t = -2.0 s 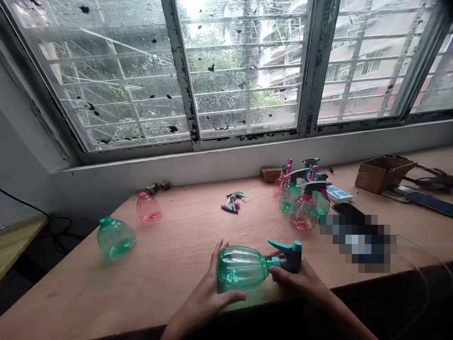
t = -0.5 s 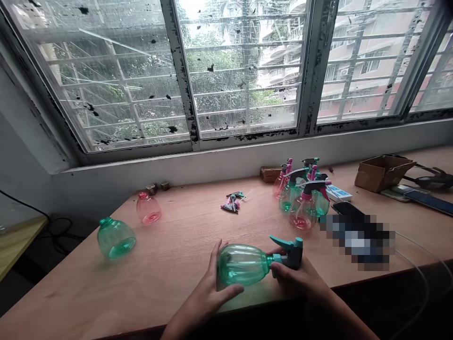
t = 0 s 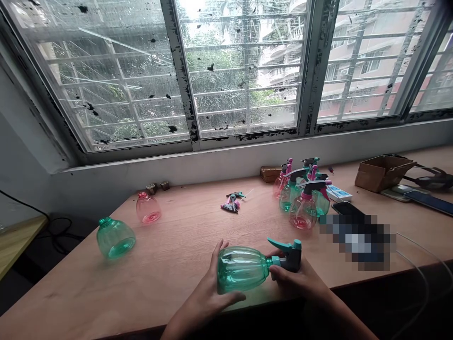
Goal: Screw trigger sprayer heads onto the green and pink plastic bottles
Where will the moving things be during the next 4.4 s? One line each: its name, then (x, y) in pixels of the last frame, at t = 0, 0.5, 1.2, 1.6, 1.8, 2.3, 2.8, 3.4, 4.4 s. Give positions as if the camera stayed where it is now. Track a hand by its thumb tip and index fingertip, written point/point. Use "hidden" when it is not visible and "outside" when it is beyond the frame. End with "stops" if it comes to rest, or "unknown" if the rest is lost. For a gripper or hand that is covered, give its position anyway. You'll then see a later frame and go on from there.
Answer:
left hand: (243, 291)/(222, 239) (241, 283)/(222, 239) (244, 300)/(223, 240) (242, 290)/(224, 240) (244, 295)/(224, 240) (245, 297)/(221, 239) (245, 295)/(222, 240) (235, 276)/(223, 240) (243, 293)/(225, 242)

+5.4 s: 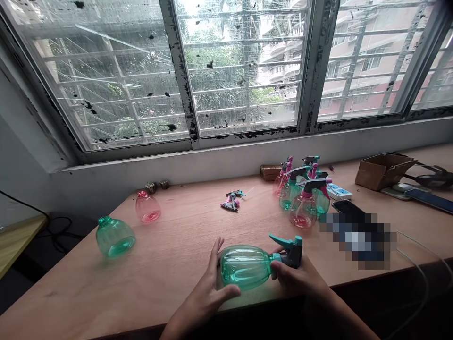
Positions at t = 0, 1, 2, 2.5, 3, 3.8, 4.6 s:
green plastic bottle: (245, 267) (249, 269) (264, 192) stops
teal and gray trigger sprayer head: (291, 252) (298, 255) (259, 170) (269, 168) stops
green plastic bottle: (115, 238) (115, 238) (115, 238) (115, 238) (124, 236) (225, 267) (232, 271)
teal and gray trigger sprayer head: (235, 195) (235, 195) (235, 195) (235, 195) (231, 198) (239, 172) (295, 213)
left hand: (241, 285)/(221, 237) (245, 299)/(229, 246) (242, 295)/(239, 257) (188, 245)/(174, 219) (138, 220)/(118, 214) (234, 279)/(217, 239) (231, 287)/(227, 248)
right hand: (271, 262)/(272, 257) (277, 257)/(277, 259) (252, 174)/(261, 177) (261, 174)/(270, 165) (233, 195)/(235, 190) (247, 180)/(245, 171) (298, 227)/(294, 218)

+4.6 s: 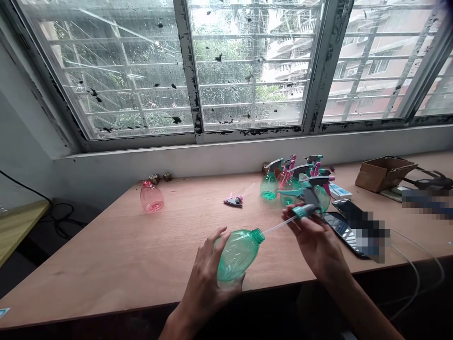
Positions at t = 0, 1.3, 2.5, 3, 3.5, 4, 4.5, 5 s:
teal and gray trigger sprayer head: (303, 200) (280, 241) (284, 243) stops
left hand: (234, 271)/(232, 234) (238, 281)/(222, 231) (230, 267)/(220, 229) (230, 269)/(220, 230) (231, 270)/(217, 228) (234, 280)/(218, 230) (238, 288)/(218, 229) (236, 280)/(219, 229)
right hand: (302, 217)/(298, 209) (262, 251)/(260, 247) (265, 254)/(264, 252) (265, 256)/(263, 253) (265, 254)/(263, 252) (264, 254)/(262, 248) stops

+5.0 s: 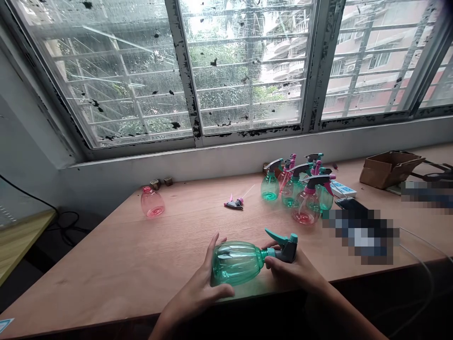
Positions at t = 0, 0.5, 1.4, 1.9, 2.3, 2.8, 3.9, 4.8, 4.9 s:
left hand: (235, 287)/(218, 233) (234, 285)/(218, 233) (237, 295)/(222, 237) (236, 295)/(224, 238) (230, 276)/(220, 236) (226, 272)/(217, 234) (231, 281)/(219, 236) (220, 272)/(219, 236) (223, 270)/(219, 236)
right hand: (265, 258)/(262, 251) (264, 259)/(262, 253) (267, 254)/(266, 252) (267, 252)/(266, 250) (265, 260)/(262, 255) (265, 270)/(262, 255) stops

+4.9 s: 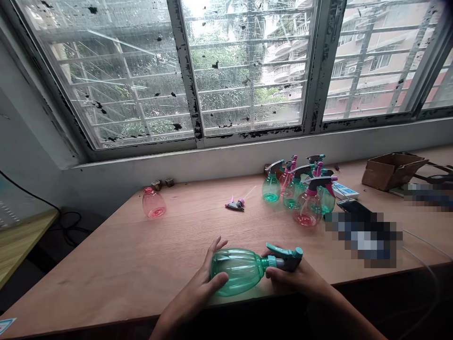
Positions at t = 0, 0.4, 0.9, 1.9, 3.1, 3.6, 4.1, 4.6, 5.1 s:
green plastic bottle: (237, 272) (238, 270) (238, 268) (243, 261) stops
teal and gray trigger sprayer head: (287, 258) (287, 255) (287, 253) (293, 249) stops
left hand: (225, 271)/(221, 237) (230, 286)/(220, 237) (238, 298)/(221, 236) (229, 275)/(221, 236) (234, 287)/(220, 235) (235, 286)/(220, 235) (233, 284)/(221, 237) (233, 282)/(220, 236) (230, 273)/(219, 237)
right hand: (267, 270)/(263, 259) (266, 266)/(263, 258) (267, 263)/(263, 257) (272, 254)/(267, 252) stops

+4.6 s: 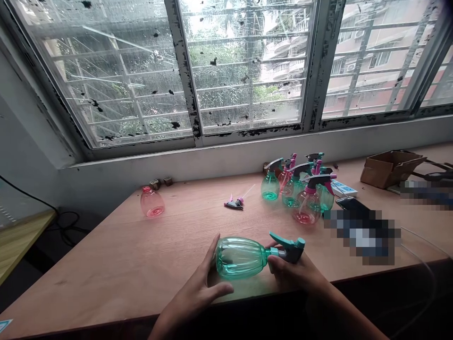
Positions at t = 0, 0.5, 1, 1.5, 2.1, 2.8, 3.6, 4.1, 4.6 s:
left hand: (231, 281)/(219, 235) (228, 272)/(218, 236) (227, 273)/(220, 238) (227, 273)/(222, 239) (230, 281)/(220, 236) (225, 272)/(218, 237) (232, 285)/(219, 234) (231, 287)/(218, 235) (235, 289)/(224, 236)
right hand: (269, 257)/(266, 251) (270, 256)/(266, 251) (270, 257)/(267, 253) (269, 257)/(267, 251) (269, 256)/(267, 252) (270, 258)/(267, 255) (270, 254)/(269, 253) (271, 258)/(269, 255) (274, 248)/(269, 254)

